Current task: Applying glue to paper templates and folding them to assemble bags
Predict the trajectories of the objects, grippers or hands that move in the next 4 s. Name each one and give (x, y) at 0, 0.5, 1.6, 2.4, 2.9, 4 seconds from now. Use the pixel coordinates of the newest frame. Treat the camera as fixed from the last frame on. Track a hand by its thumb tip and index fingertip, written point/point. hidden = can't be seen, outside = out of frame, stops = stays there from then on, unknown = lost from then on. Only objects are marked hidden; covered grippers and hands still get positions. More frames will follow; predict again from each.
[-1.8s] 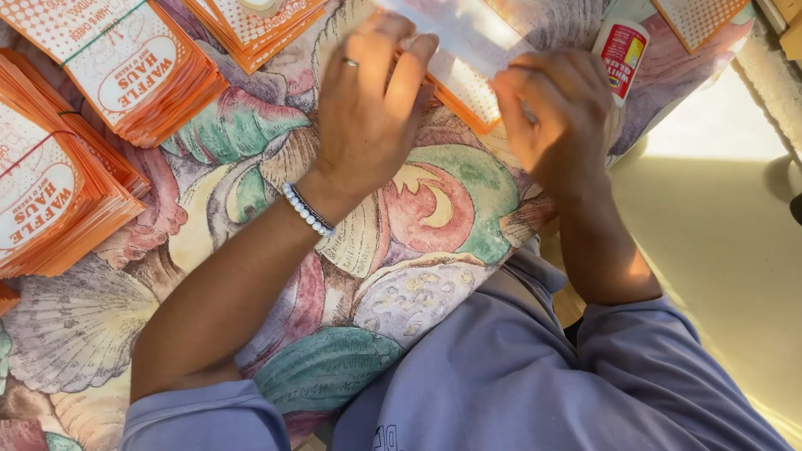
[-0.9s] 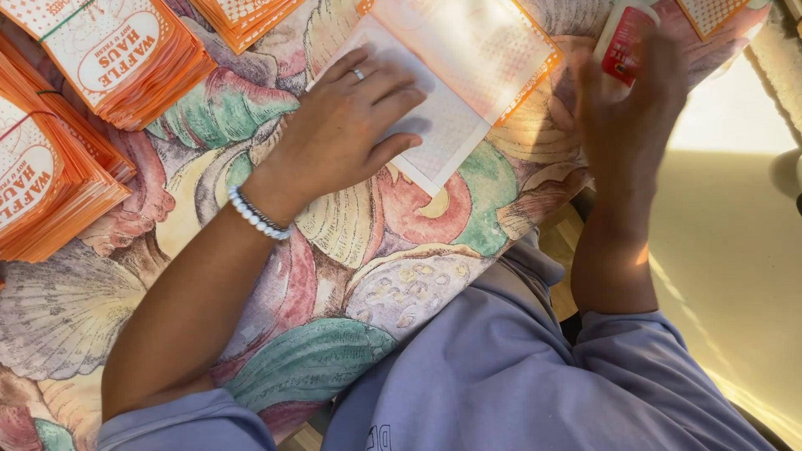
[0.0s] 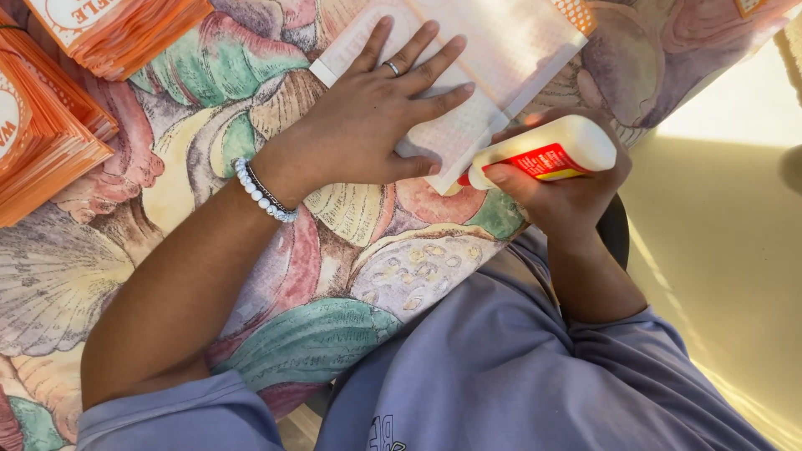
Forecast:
white glue bottle with red label: (545, 155) (525, 173) (543, 164) (588, 118) (595, 111) (599, 118)
right hand: (487, 155)/(526, 134) (479, 172)/(503, 159) (513, 158)/(594, 145) (566, 101)/(617, 103) (576, 95)/(620, 104) (577, 103)/(642, 112)

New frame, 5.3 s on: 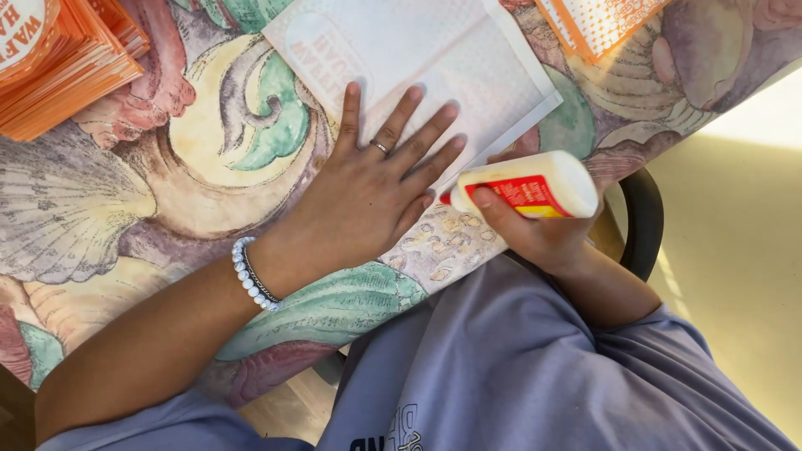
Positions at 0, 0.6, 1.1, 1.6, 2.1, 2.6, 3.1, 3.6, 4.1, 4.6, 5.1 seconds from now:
orange and white paper bag template: (411, 69) (409, 80) (404, 84) (406, 81) (406, 81) (407, 76) (405, 75) (404, 76) (408, 77) (423, 72) (442, 86)
white glue bottle with red label: (526, 189) (542, 189) (545, 181) (573, 157) (594, 139) (616, 122) (639, 110) (681, 82) (692, 64) (672, 72) (722, 57)
left hand: (438, 197)/(466, 139) (427, 198)/(459, 144) (425, 200)/(459, 145) (422, 200)/(459, 145) (421, 202)/(459, 146) (423, 202)/(459, 146) (422, 200)/(458, 144) (422, 200)/(458, 144) (422, 201)/(459, 145) (422, 209)/(455, 167) (408, 212)/(452, 185)
right hand: (479, 191)/(497, 167) (510, 172)/(535, 154) (519, 155)/(544, 143) (552, 131)/(575, 140) (574, 115)/(657, 59) (595, 103)/(660, 56) (612, 88)/(641, 85) (658, 59)/(704, 82) (663, 57)/(702, 45) (646, 62)/(717, 27) (489, 87)/outside

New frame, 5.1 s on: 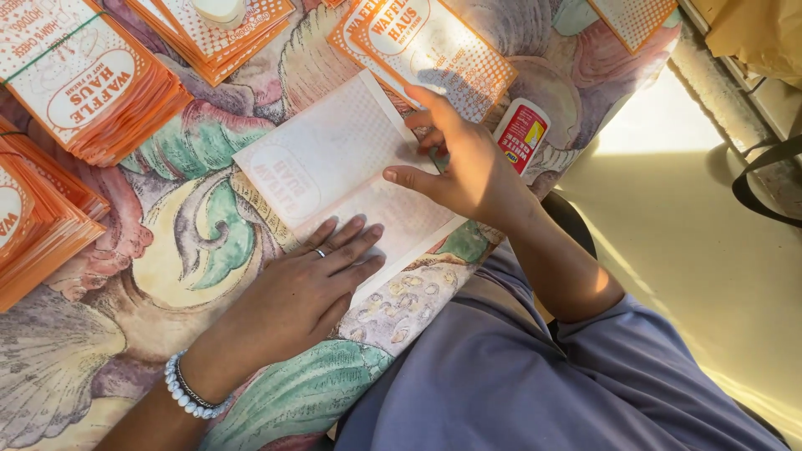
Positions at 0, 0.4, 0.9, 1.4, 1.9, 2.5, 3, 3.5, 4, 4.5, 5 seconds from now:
orange and white paper bag template: (353, 185) (364, 199) (370, 217) (370, 221) (376, 222) (351, 223) (347, 286) (333, 213) (366, 207) (375, 199) (382, 202)
left hand: (352, 290)/(384, 258) (362, 305)/(386, 272) (358, 317)/(377, 292) (371, 308)/(383, 286) (373, 305)/(384, 280) (117, 234)/(210, 246) (321, 242)/(343, 248) (276, 229)/(290, 261) (330, 247)/(317, 192) (325, 188)/(324, 168) (321, 186)/(324, 173)
right hand: (390, 178)/(408, 95) (385, 186)/(407, 97) (377, 216)/(373, 118) (392, 223)/(372, 154) (393, 194)/(349, 125) (389, 143)/(369, 154) (373, 255)/(345, 253) (485, 110)/(470, 46) (389, 171)/(437, 59) (434, 133)/(517, 24) (440, 142)/(452, 106)

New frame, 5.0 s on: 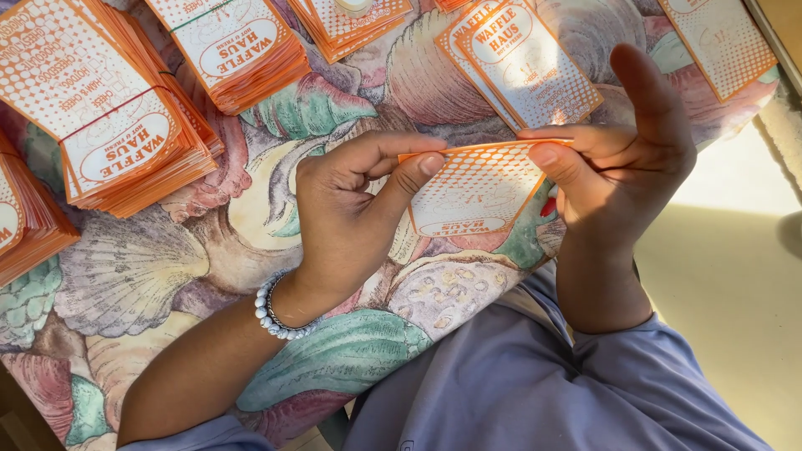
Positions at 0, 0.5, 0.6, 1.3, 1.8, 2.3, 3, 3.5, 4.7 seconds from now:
orange and white paper bag template: (474, 185) (482, 190) (481, 190) (458, 185) (458, 148) (483, 162) (477, 152) (423, 208) (420, 210)
left hand: (435, 156)/(439, 146) (437, 159)/(436, 154) (436, 162)/(436, 155) (436, 165)/(435, 159) (376, 118)/(380, 118) (426, 145)/(422, 145) (397, 129)/(398, 134) (409, 272)/(402, 205) (386, 300)/(370, 231)
right hand: (534, 144)/(551, 114) (539, 147)/(595, 73) (539, 144)/(568, 96) (456, 147)/(483, 146) (483, 179)/(534, 86) (539, 160)/(574, 55) (565, 116)/(635, 44) (455, 148)/(442, 147) (501, 157)/(460, 142)

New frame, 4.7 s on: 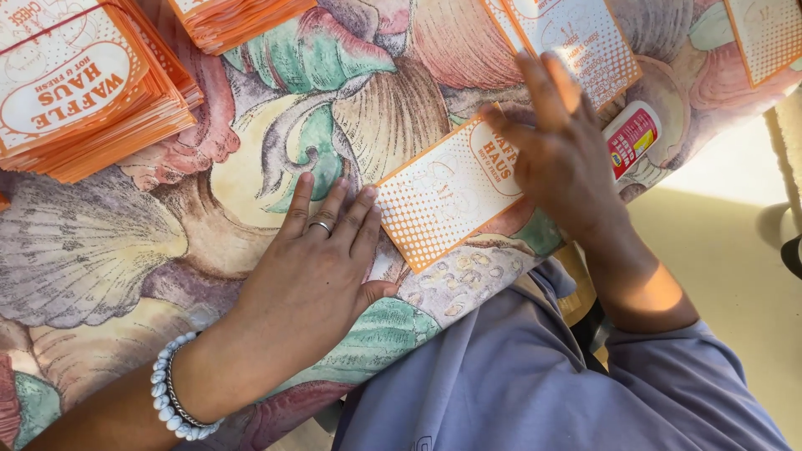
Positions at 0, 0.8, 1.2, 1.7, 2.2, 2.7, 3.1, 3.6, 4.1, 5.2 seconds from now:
orange and white paper bag template: (449, 190) (512, 203) (736, 44) (766, 15) outside stops
white glue bottle with red label: (629, 140) (629, 140) (629, 140) (629, 140) (629, 140) (629, 140) (629, 140) (629, 140) (629, 140) (640, 153)
orange and white paper bag template: (574, 44) (574, 44) (574, 44) (574, 44) (574, 44) (590, 35) (592, 31) (583, 50) (550, 46) (545, 84)
left hand: (398, 287)/(381, 208) (481, 373)/(481, 301) (465, 313)/(470, 265) (541, 205)/(562, 164) (548, 103)/(568, 45) (543, 101)/(565, 29) (544, 101)/(557, 33) (572, 43)/(563, 48) (512, 54)/(589, 33) (522, 161)/(560, 100)
right hand: (531, 131)/(486, 110) (549, 248)/(579, 207) (779, 44)/(786, 31) (712, 28)/(745, 18) (715, 16)/outside (594, 66)/(625, 8) (619, 44)/(626, 38) (561, 112)/(596, 85) (579, 109)/(601, 77) (623, 145)/(663, 101)

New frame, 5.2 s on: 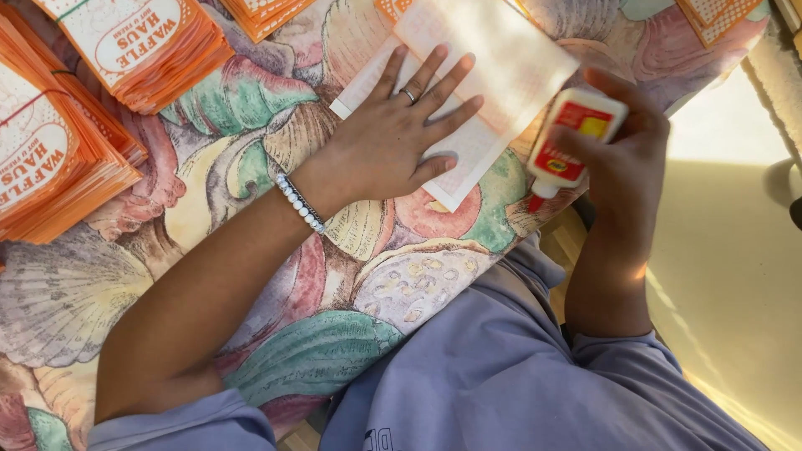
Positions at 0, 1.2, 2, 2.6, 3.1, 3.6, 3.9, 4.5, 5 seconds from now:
white glue bottle with red label: (574, 140) (524, 208) (501, 226) (557, 184) (570, 175) (579, 164) (574, 173) (565, 178) (524, 211)
orange and white paper bag template: (454, 90) (439, 110) stops
left hand: (457, 164)/(485, 99) (436, 216)/(481, 136) stops
right hand: (558, 133)/(591, 84) (482, 206)/(504, 191) (467, 216)/(491, 210) (526, 181)/(598, 188) (544, 169)/(614, 185) (554, 159)/(621, 174) (554, 164)/(624, 180) (549, 165)/(618, 178) (506, 203)/(576, 199)

